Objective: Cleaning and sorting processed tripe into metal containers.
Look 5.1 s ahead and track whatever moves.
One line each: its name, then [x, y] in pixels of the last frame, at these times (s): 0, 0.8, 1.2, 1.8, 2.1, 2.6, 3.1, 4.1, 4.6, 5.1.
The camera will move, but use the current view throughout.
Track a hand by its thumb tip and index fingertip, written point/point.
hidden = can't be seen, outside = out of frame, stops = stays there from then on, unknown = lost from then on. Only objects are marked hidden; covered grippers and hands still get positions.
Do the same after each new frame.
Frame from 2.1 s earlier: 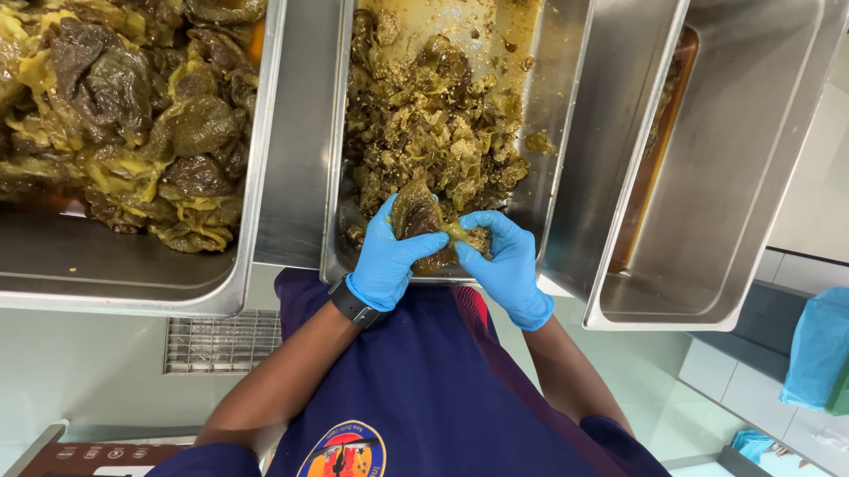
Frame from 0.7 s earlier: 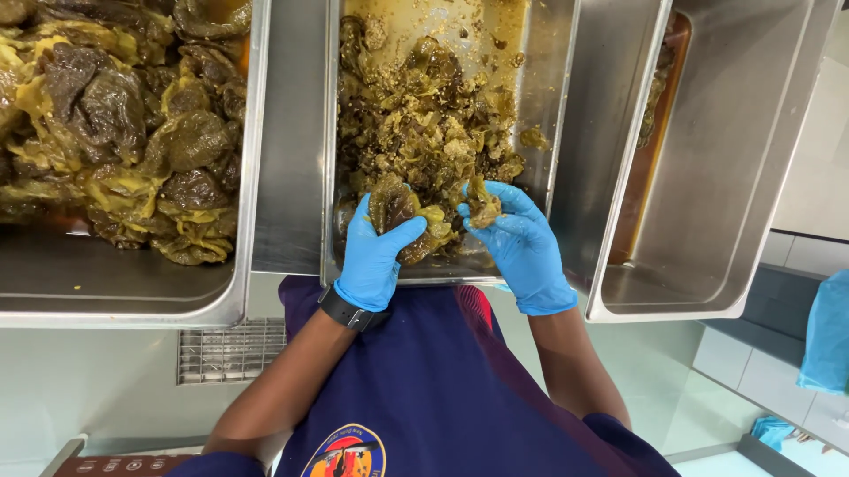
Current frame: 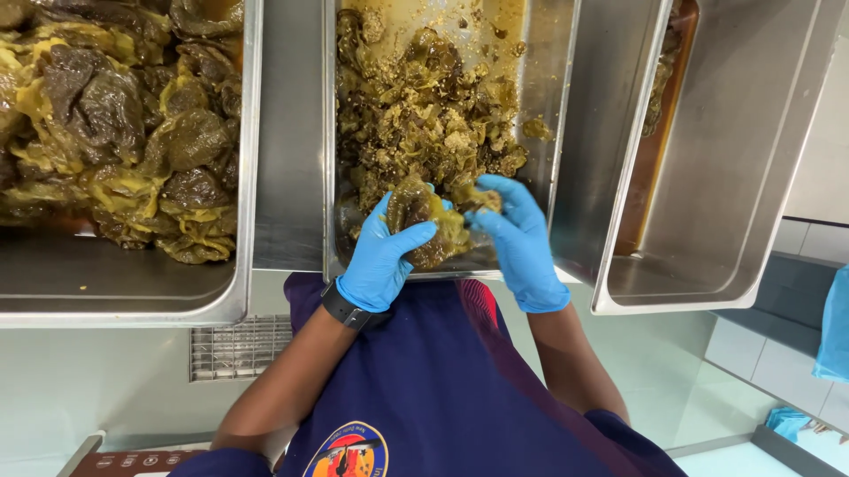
olive-green floppy tripe piece: [422, 219] [426, 205] [415, 201] [401, 192] [404, 186] [410, 184] [422, 196] [444, 216] stops
small yellowish seedy lump: [480, 200] [556, 152] [531, 120] hidden hidden hidden hidden hidden hidden hidden
left hand: [431, 228]/[427, 186] [425, 224]/[420, 176] [415, 215]/[413, 172] [404, 202]/[403, 163] [403, 197]/[402, 158] [397, 191]/[409, 160] [415, 202]/[416, 180] [445, 209]/[442, 216] [434, 194]/[437, 203] [426, 186]/[429, 192]
right hand: [477, 220]/[480, 181] [541, 167]/[572, 131] [523, 133]/[536, 108] outside [487, 11]/outside [432, 220]/[445, 184] [438, 222]/[450, 201] [453, 216]/[453, 204] [448, 209]/[455, 195] [461, 220]/[461, 205]

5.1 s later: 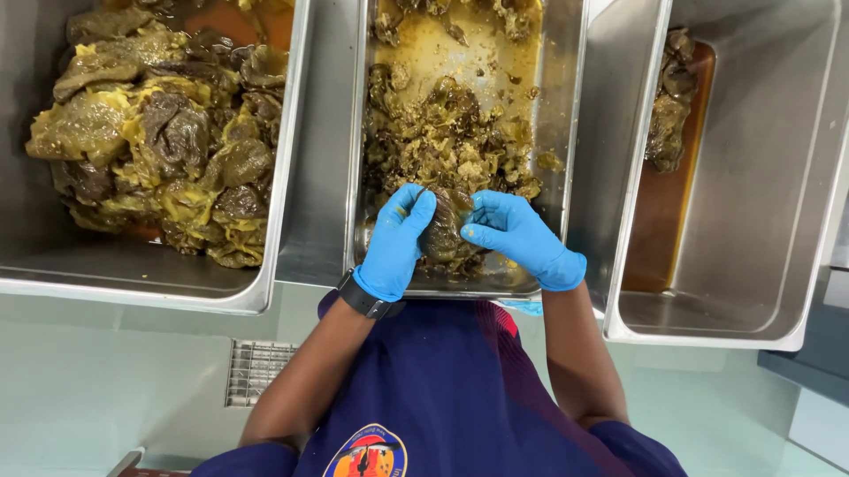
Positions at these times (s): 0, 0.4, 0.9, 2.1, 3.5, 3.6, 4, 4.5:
olive-green floppy tripe piece: [446, 225] [439, 224] [441, 219] [438, 220] [515, 199] [502, 194] [428, 199] [459, 233]
left hand: [430, 197]/[434, 204] [416, 192]/[424, 194] [432, 212]/[426, 190] [435, 208]/[431, 192] [424, 229]/[407, 210] [421, 225]/[421, 204] [407, 211]/[419, 175] [442, 230]/[452, 194]
right hand: [464, 231]/[465, 218] [462, 248]/[459, 231] [467, 241]/[465, 226] [458, 240]/[463, 227] [517, 204]/[523, 172] [491, 212]/[497, 177] [455, 277]/[436, 248] [482, 217]/[478, 190]

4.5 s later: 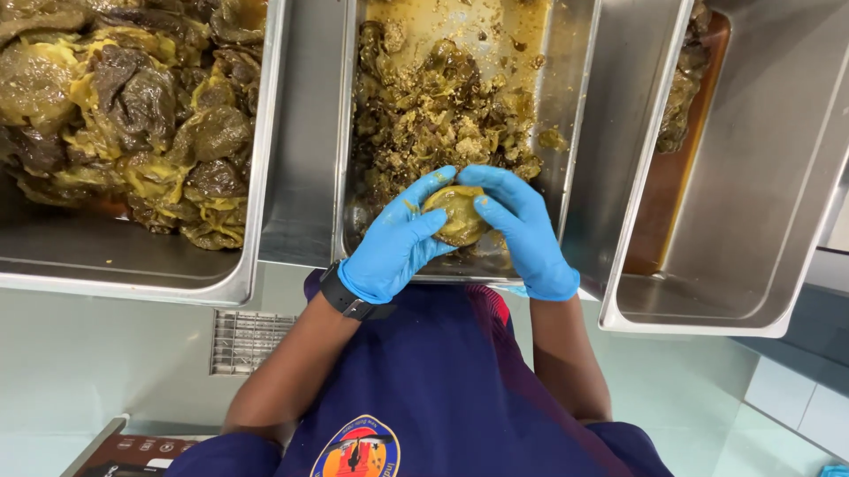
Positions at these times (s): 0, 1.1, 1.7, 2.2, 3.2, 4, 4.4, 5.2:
olive-green floppy tripe piece: [456, 215] [460, 207] [484, 194] [481, 188] [450, 197] [452, 199] [455, 201] [443, 198]
left hand: [439, 212]/[449, 172] [441, 219]/[447, 173] [436, 211]/[433, 176] [438, 197]/[454, 166] [445, 194]/[462, 175] [443, 193]/[458, 174] [443, 193]/[460, 175] [386, 170]/[456, 168]
right hand: [482, 199]/[478, 168] [489, 201]/[488, 189] [515, 193]/[507, 181] [484, 197]/[486, 184] [467, 204]/[476, 192] [468, 202]/[478, 199] [468, 205]/[478, 202] [475, 188]/[474, 177]

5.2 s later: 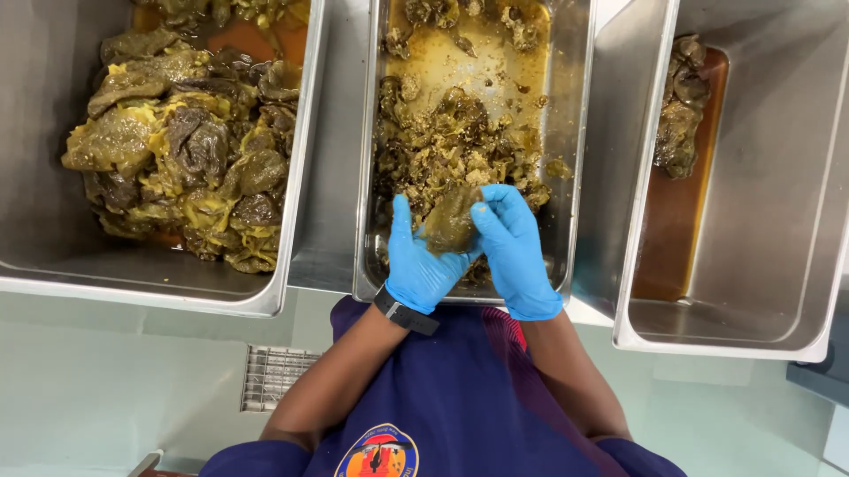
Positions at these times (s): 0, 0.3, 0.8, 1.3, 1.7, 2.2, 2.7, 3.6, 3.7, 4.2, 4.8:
left hand: [402, 196]/[465, 192] [433, 197]/[458, 166] [424, 192]/[457, 168] [411, 188]/[449, 184] [393, 190]/[467, 186] [394, 193]/[474, 188] [398, 195]/[468, 189] [444, 236]/[474, 209] [441, 231]/[475, 204] [433, 219]/[471, 203] [446, 244]/[474, 200]
right hand: [481, 208]/[480, 199] [472, 222]/[482, 192] [468, 230]/[475, 199] [452, 252]/[454, 228] [467, 249]/[468, 229] [456, 261]/[454, 246] [481, 243]/[480, 227] [463, 256]/[470, 243] [458, 263]/[464, 246] [463, 268]/[450, 260] [455, 258]/[462, 243]

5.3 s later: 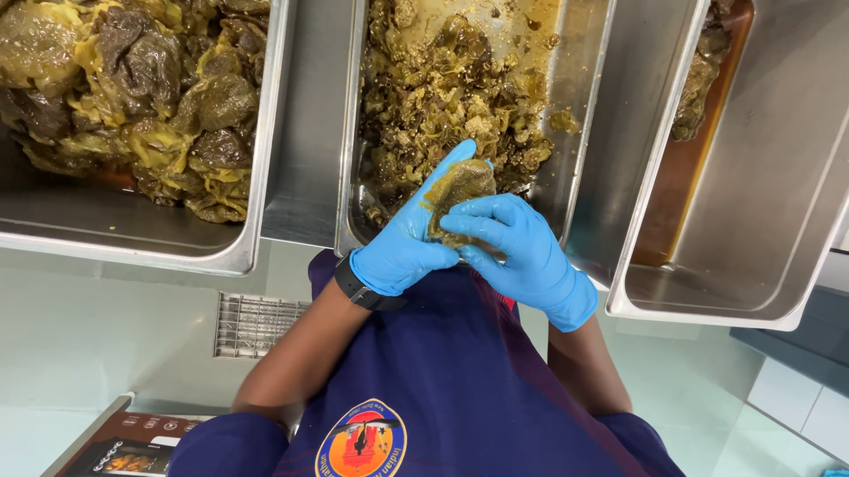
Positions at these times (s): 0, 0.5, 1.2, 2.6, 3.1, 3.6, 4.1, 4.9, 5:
olive-green floppy tripe piece: [463, 196] [468, 197] [473, 195] [460, 203] [455, 183] [451, 184] stops
left hand: [456, 259]/[469, 148] [459, 256]/[477, 155] [469, 240]/[478, 164] [450, 244]/[467, 158] [453, 232]/[446, 140] [450, 223]/[441, 144] [452, 214]/[443, 148] [450, 201]/[439, 152] [448, 198]/[440, 153]
right hand: [468, 246]/[452, 217] [462, 228]/[464, 211] [464, 226]/[464, 214] [485, 202]/[485, 179] [462, 216]/[464, 197] [469, 206]/[472, 188] [472, 197]/[475, 187] [462, 200]/[451, 181] [467, 195]/[456, 180]

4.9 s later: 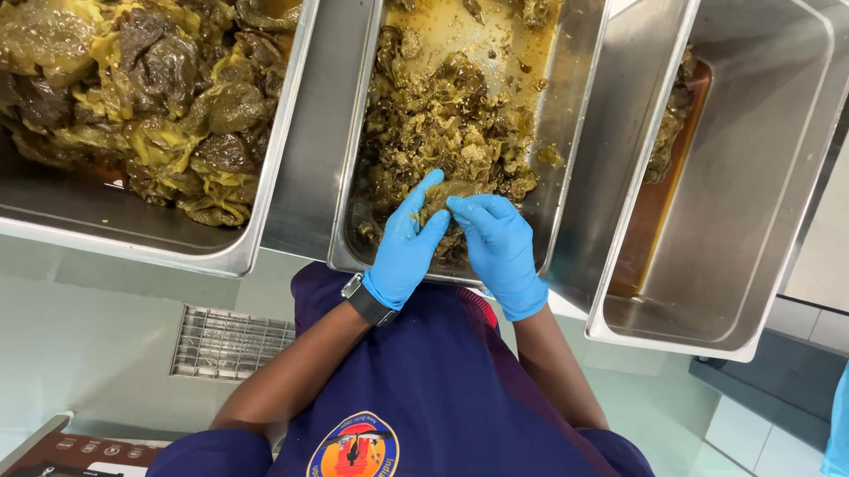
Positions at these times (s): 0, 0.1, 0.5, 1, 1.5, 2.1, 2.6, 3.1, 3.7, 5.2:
olive-green floppy tripe piece: [444, 201] [445, 199] [450, 204] [438, 201] [430, 200] [429, 194] [426, 181] [427, 180] [417, 188] [433, 198]
thin greenish strip of skin: hidden hidden [480, 191] [496, 189] [502, 147] outside hidden hidden hidden hidden
left hand: [446, 217]/[438, 172] [444, 215]/[438, 173] [435, 206]/[444, 179] [421, 200]/[430, 175] [418, 196]/[430, 172] [419, 194]/[433, 161] [419, 203]/[431, 153] [397, 182]/[426, 152] [387, 172]/[425, 166] [420, 195]/[440, 176]
right hand: [459, 218]/[451, 199] [463, 213]/[454, 198] [491, 190]/[491, 176] [523, 183]/[516, 173] [553, 154]/[530, 132] outside [529, 21]/[525, 21] [467, 118]/[454, 107] [426, 200]/[409, 179] [481, 74]/[461, 62]

